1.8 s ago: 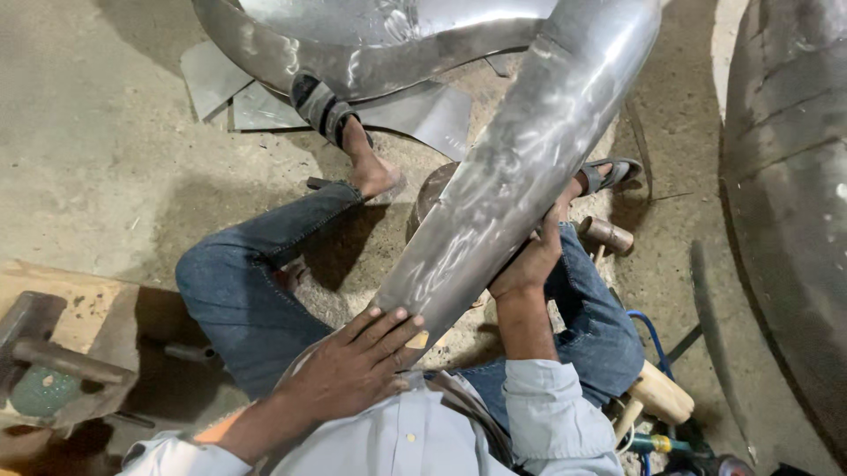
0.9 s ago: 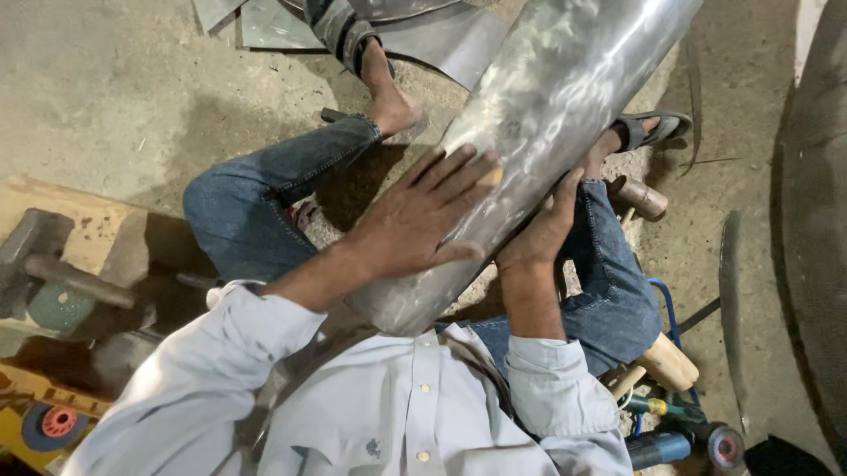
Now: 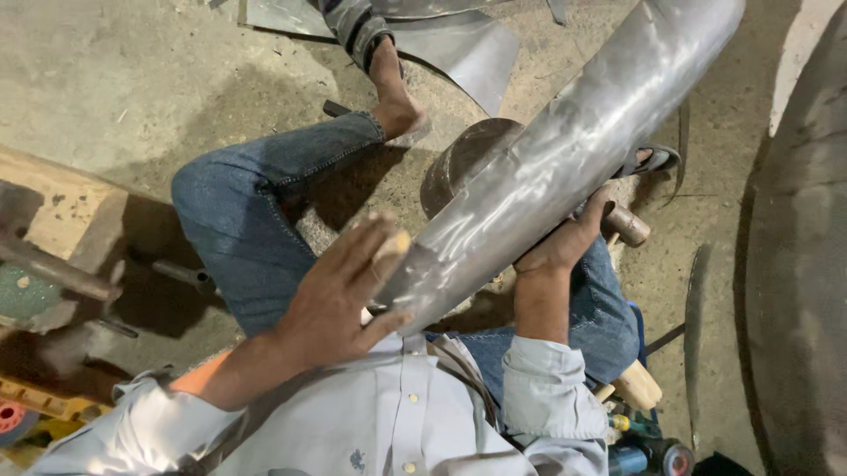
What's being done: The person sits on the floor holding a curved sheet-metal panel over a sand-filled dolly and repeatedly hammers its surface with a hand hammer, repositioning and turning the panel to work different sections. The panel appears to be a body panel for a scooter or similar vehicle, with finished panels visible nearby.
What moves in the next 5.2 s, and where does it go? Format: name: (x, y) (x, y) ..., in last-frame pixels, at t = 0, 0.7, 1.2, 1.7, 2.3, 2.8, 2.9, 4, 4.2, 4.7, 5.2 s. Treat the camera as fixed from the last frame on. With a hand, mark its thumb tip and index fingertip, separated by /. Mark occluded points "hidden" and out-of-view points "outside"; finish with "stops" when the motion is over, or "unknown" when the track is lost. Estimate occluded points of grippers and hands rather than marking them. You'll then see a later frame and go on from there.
curved welded sheet-metal panel: (549, 172) (546, 160) (542, 161) (524, 186) (529, 179) (581, 184) (578, 180) (573, 168) (578, 171) (570, 169) (571, 176)
hand hammer with wooden handle: hidden (457, 275) (457, 275) (445, 290) (453, 310) (549, 311) (565, 289) (543, 193) (532, 202) (561, 185) (534, 194)
left hand: (413, 323)/(406, 247) (384, 233)/(417, 208) (415, 246)/(412, 205) (382, 177)/(363, 159) (406, 137)/(397, 143) (459, 149)/(427, 139) (457, 151)/(431, 148) (453, 147)/(434, 145) (450, 161)/(436, 173) (454, 141)/(447, 149) (452, 147)/(444, 160)
right hand: (612, 193)/(574, 157) (612, 183)/(554, 153) (593, 224)/(564, 205) (460, 294)/(457, 285) (444, 316)/(442, 326) (546, 371)/(532, 344) (551, 350)/(538, 327) (541, 244)/(522, 254) (527, 244)/(521, 248) (557, 231)/(535, 244) (539, 237)/(524, 254)

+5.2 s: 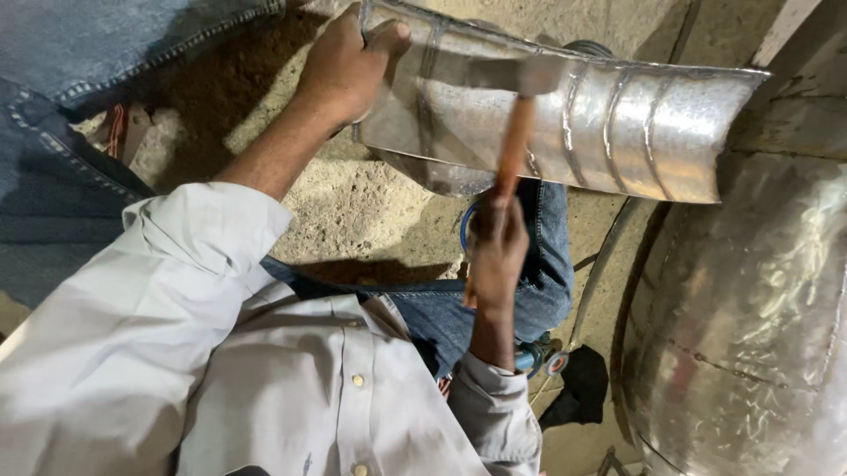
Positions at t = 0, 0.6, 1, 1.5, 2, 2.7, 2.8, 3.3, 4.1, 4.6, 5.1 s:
curved welded sheet-metal panel: (559, 116) (557, 118) (556, 119) (559, 120) (559, 113) (568, 107) (569, 103) (566, 105) (559, 110) (563, 115) (576, 100)
hand hammer with wooden handle: (511, 156) (539, 176) (531, 168) (545, 207) (541, 181) (513, 176) (504, 183) (511, 169) (501, 201) (512, 200) (507, 232)
left hand: (400, 31)/(385, 45) (395, 29)/(365, 10) (393, 27)/(377, 6) (392, 34)/outside (406, 36)/outside (398, 34)/(364, 5) (398, 36)/(367, 11) (387, 36)/(364, 1) (396, 52)/outside (399, 50)/outside (403, 37)/outside
right hand: (500, 203)/(477, 213) (519, 216)/(497, 206) (501, 216)/(484, 213) (516, 248)/(490, 234) (522, 228)/(492, 230) (491, 226)/(473, 208) (482, 223)/(467, 213) (481, 220)/(464, 216) (480, 242)/(477, 221) (484, 250)/(468, 242) (477, 258)/(496, 217)

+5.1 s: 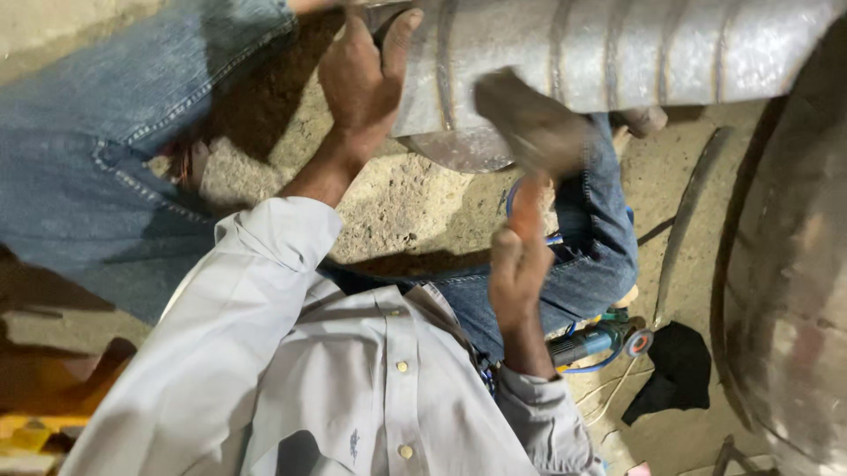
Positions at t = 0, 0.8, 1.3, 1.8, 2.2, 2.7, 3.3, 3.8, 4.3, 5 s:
curved welded sheet-metal panel: (606, 46) (613, 38) (602, 28) (601, 45) (597, 45) (594, 44) (580, 47) (581, 43) (583, 28) (574, 34)
hand hammer with wooden handle: (529, 201) (529, 186) (624, 192) (595, 208) (560, 192) (563, 186) (548, 175) (582, 156) (538, 135) (517, 133)
left hand: (409, 26)/outside (412, 26)/outside (419, 12)/outside (426, 1)/outside (436, 7)/outside (422, 9)/outside (390, 15)/outside (392, 16)/(373, 32) (390, 5)/(371, 14) (379, 17)/(360, 12)
right hand: (511, 234)/(531, 190) (521, 236)/(513, 240) (577, 235)/(549, 239) (561, 245)/(535, 236) (530, 235)/(521, 221) (542, 241)/(521, 241) (523, 218)/(513, 215) (541, 214)/(522, 205) (514, 185)/(506, 189) (514, 189)/(506, 189)

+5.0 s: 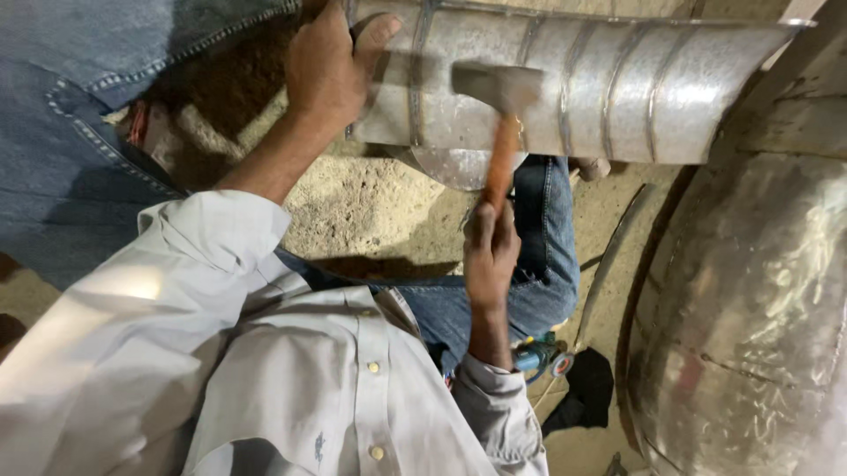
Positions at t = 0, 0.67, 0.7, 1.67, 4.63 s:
curved welded sheet-metal panel: (561, 85) (555, 104) (555, 103) (560, 94) (546, 107)
hand hammer with wooden handle: (502, 161) (516, 166) (509, 161) (528, 182) (537, 227)
left hand: (392, 27)/(368, 16) (398, 2)/outside (396, 6)/outside (394, 17)/(358, 5) (361, 11)/(341, 7)
right hand: (493, 212)/(482, 210) (506, 215)/(495, 210) (502, 214)/(490, 207) (507, 221)/(493, 219) (507, 269)/(491, 259)

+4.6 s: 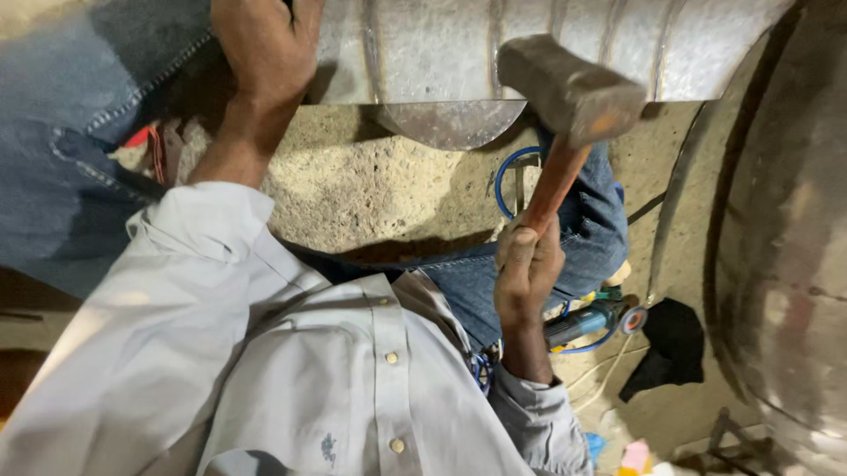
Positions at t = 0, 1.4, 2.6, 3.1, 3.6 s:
curved welded sheet-metal panel: (549, 32) (540, 31) (541, 11) (543, 20) (544, 27)
hand hammer with wooden handle: (557, 175) (574, 148) (552, 101) (614, 125) (517, 128)
right hand: (529, 228)/(513, 220) (536, 205)/(523, 188) (527, 162)/(508, 172) (551, 179)/(530, 175) (514, 181)/(505, 178)

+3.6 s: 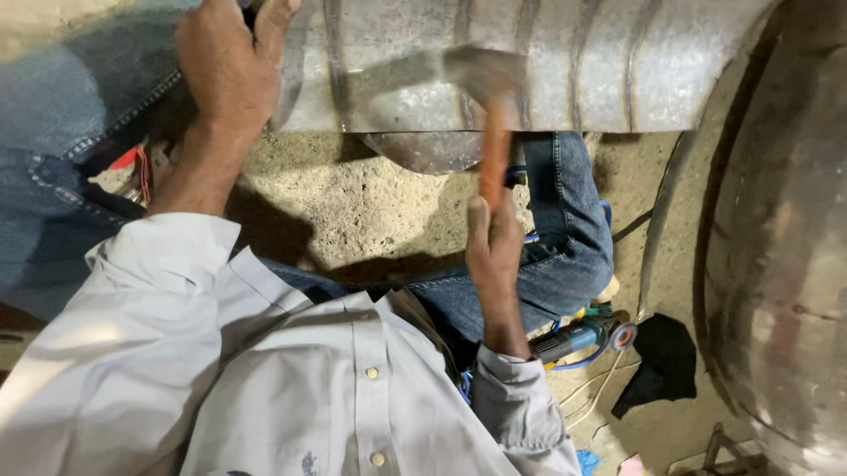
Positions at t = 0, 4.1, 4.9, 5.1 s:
curved welded sheet-metal panel: (519, 58) (476, 67) (475, 55) (479, 54)
hand hammer with wooden handle: (494, 153) (536, 230) (528, 226) (487, 156)
left hand: (284, 5)/(261, 11) (222, 22)/(206, 17) (230, 15)/outside (239, 11)/outside
right hand: (490, 205)/(484, 200) (508, 272)/(496, 260) (500, 262)/(517, 216) (484, 224)/(474, 218)

